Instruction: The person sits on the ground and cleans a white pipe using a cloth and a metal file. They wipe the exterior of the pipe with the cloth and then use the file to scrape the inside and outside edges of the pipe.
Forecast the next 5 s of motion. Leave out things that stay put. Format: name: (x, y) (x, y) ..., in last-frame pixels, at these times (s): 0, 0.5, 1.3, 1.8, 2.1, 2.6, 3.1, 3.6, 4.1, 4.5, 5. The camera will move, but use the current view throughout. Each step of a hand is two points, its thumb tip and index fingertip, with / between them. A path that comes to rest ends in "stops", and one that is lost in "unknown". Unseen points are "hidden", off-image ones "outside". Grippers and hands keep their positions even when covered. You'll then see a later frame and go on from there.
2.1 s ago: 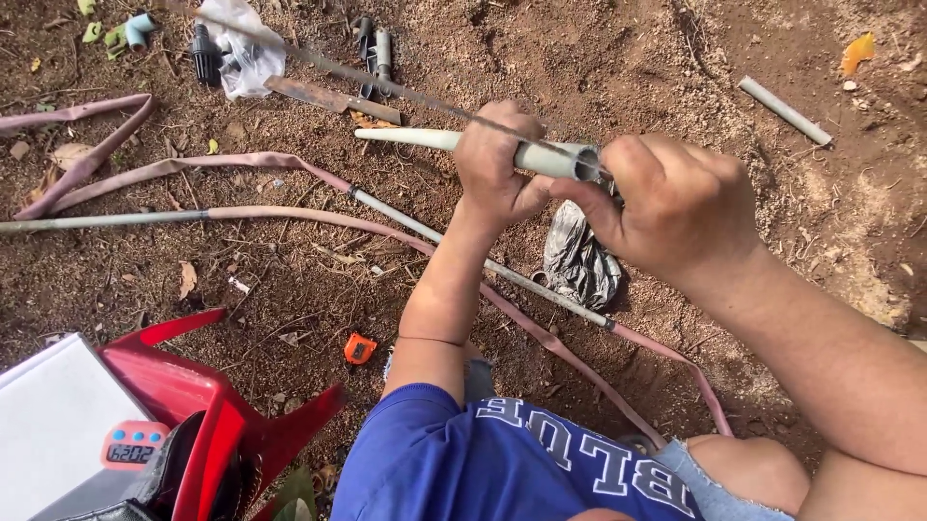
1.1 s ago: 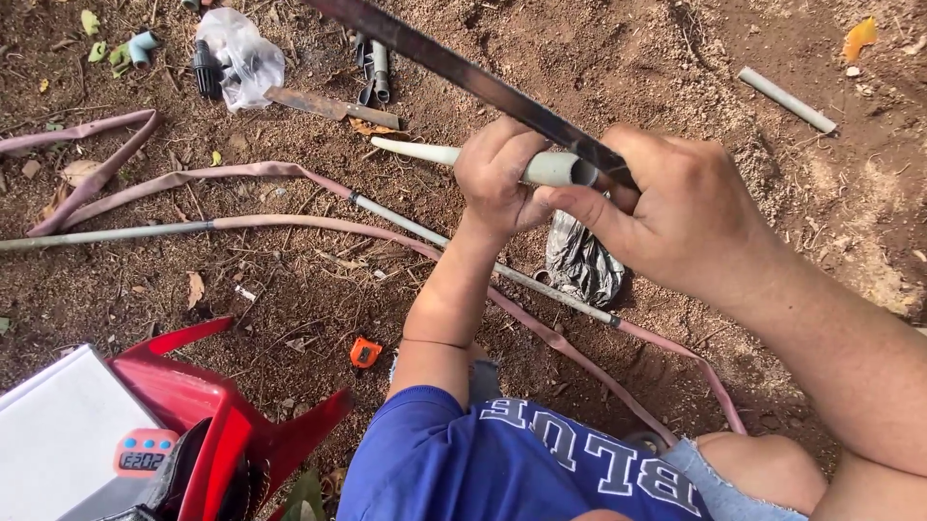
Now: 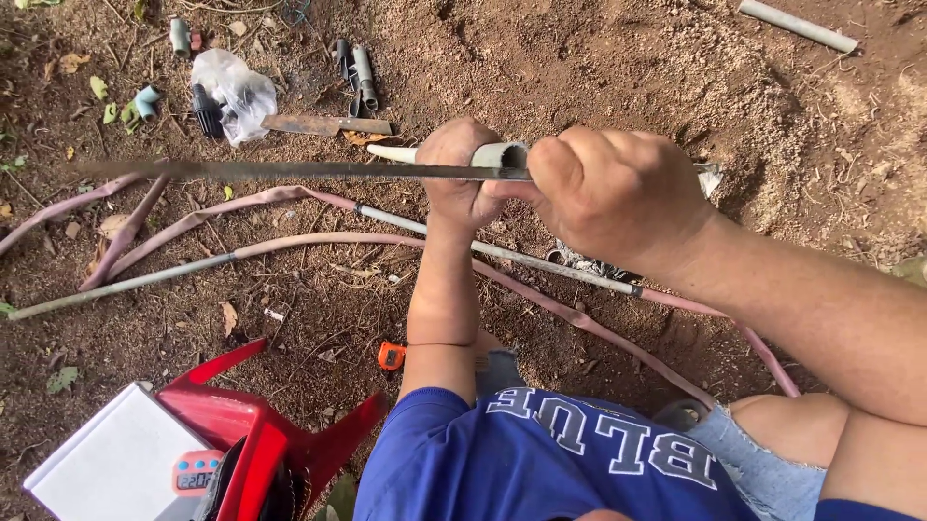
long flat metal file: (333, 169) (311, 97) (363, 75) (336, 102) (337, 177) (534, 72) (417, 117) (486, 72) (332, 111) (329, 129) (424, 190)
left hand: (511, 188)/(496, 163) (528, 172)/(498, 134) (510, 169)/(511, 136) (523, 166)/(518, 151) (513, 182)/(508, 156) (552, 148)/(524, 119) (526, 168)/(525, 157) (528, 130)/(516, 117) (536, 134)/(498, 167) (539, 147)/(497, 169) (503, 166)/(486, 141)
right hand: (511, 165)/(570, 177) (525, 173)/(574, 168) (543, 142)/(573, 151) (522, 174)/(586, 160) (520, 170)/(586, 173) (558, 156)/(591, 142) (543, 163)/(601, 169) (536, 150)/(565, 147) (518, 172)/(565, 168) (510, 171)/(553, 152) (524, 172)/(552, 167)

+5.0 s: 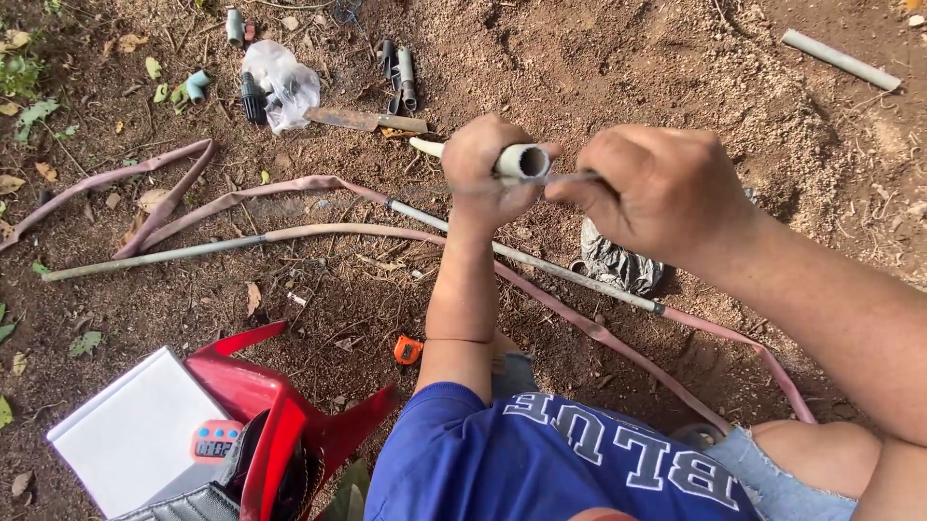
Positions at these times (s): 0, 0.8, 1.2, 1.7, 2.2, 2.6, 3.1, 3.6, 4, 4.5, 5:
long white plastic pipe: (466, 155) (407, 175) (489, 171) (589, 169) (587, 176) (475, 152) (496, 161) (534, 211) (493, 192) (524, 187) (509, 183)
long flat metal file: (471, 185) (642, 134) (671, 160) (687, 161) (690, 179) (623, 173) (679, 119) (676, 108) (672, 122) (701, 97) (679, 96)
left hand: (550, 167)/(533, 143) (372, 197)/(391, 187) (565, 339)/(560, 318) (702, 294)/(692, 269) (689, 226)/(659, 220) (558, 170)/(527, 189) (583, 164)/(574, 168) (653, 292)/(653, 280) (648, 190)/(635, 189) (674, 185)/(659, 185) (668, 176)/(654, 151)
right hand: (571, 175)/(598, 172) (698, 217)/(697, 218) (658, 244)/(657, 255) (671, 253)/(666, 252) (672, 246)/(667, 246) (657, 274)/(648, 265) (695, 235)/(689, 230) (697, 235)/(687, 229) (709, 239)/(701, 243) (693, 221)/(699, 226) (670, 203)/(692, 207)

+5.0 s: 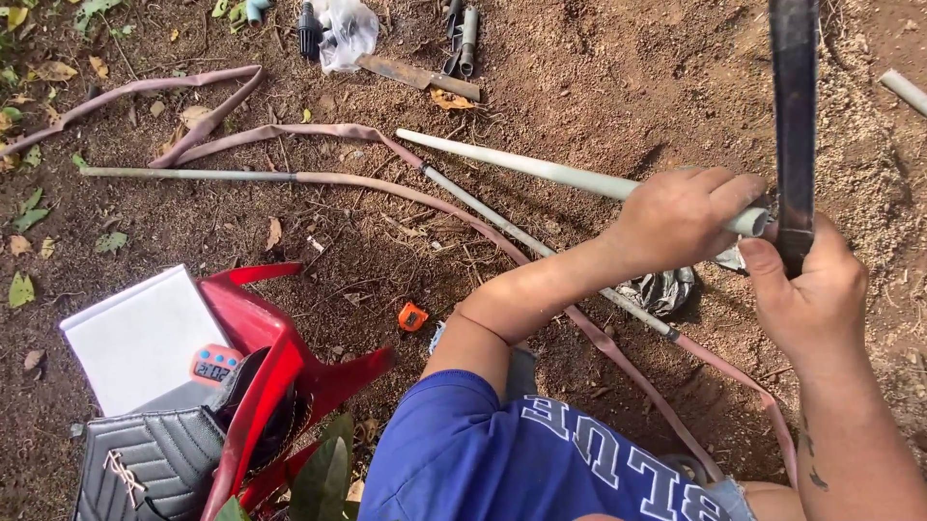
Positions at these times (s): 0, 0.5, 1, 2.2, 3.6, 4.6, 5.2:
long white plastic pipe: (579, 178) (569, 177) (562, 172) (534, 170) (535, 161) (530, 174) (525, 171)
long flat metal file: (795, 123) (715, 106) (677, 79) (569, 91) (601, 55) (512, 101) (526, 111)
left hand: (759, 207)/(751, 177) (744, 193)/(730, 171) (706, 227)/(709, 170) (677, 222)/(661, 187) (688, 200)/(651, 169) (670, 175)/(631, 189) (665, 188)/(631, 198)
right hand: (751, 236)/(773, 245) (723, 229)/(752, 248) (703, 216)/(719, 221) (663, 215)/(684, 215) (645, 195)/(686, 198) (622, 219)/(666, 213) (625, 220)/(667, 210)

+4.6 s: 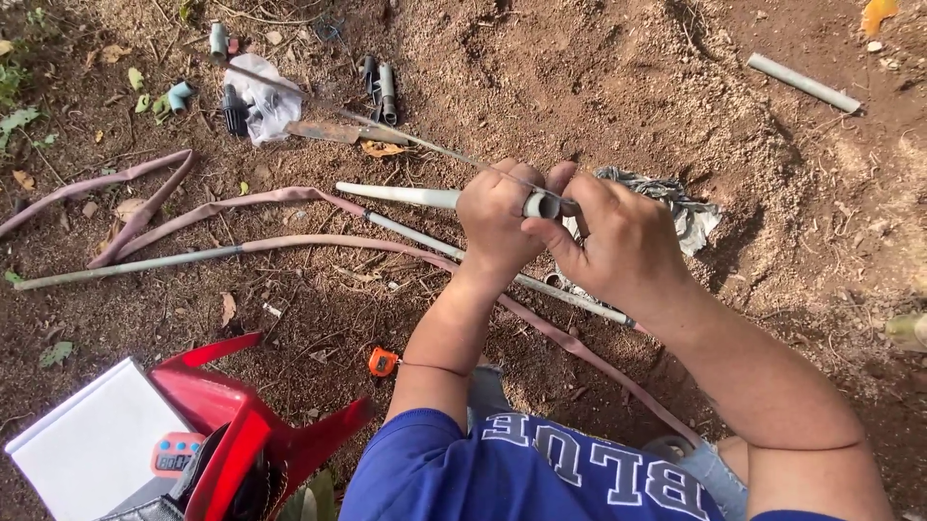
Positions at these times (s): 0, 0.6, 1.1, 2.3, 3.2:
long white plastic pipe: (442, 198) (435, 196) (437, 196) (427, 192) (392, 196)
long flat metal file: (406, 137) (421, 143) (372, 215) (482, 121) (657, 113)
left hand: (562, 175)/(535, 194) (560, 187)/(534, 202) (569, 198)/(544, 199) (567, 184)/(546, 172) (464, 193)/(474, 199)
right hand: (527, 221)/(567, 209) (532, 222)/(568, 207) (542, 225)/(578, 222) (555, 193)/(587, 197) (725, 185)/(738, 198)

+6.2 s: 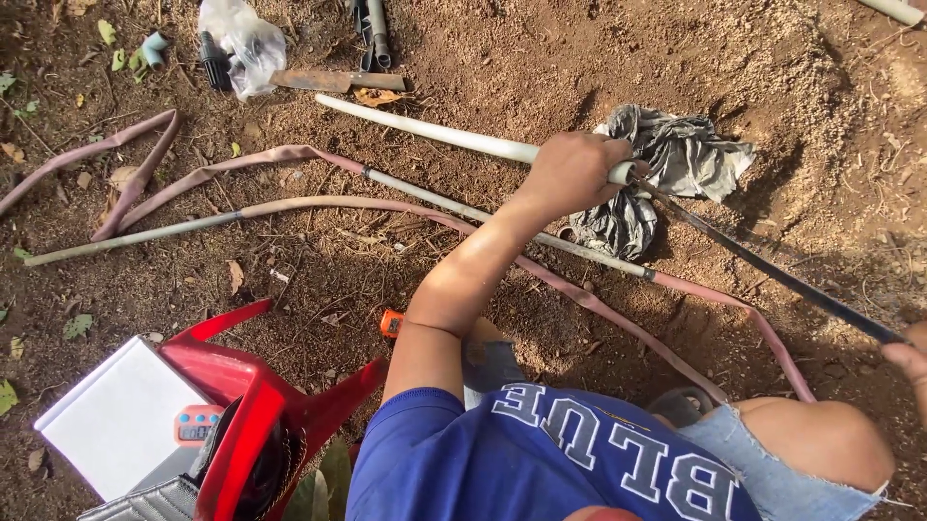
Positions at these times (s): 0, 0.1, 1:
long flat metal file: hidden (758, 267) (901, 227)
left hand: (612, 181)/(616, 164) (638, 171)/(616, 164) (660, 179)/(624, 162)

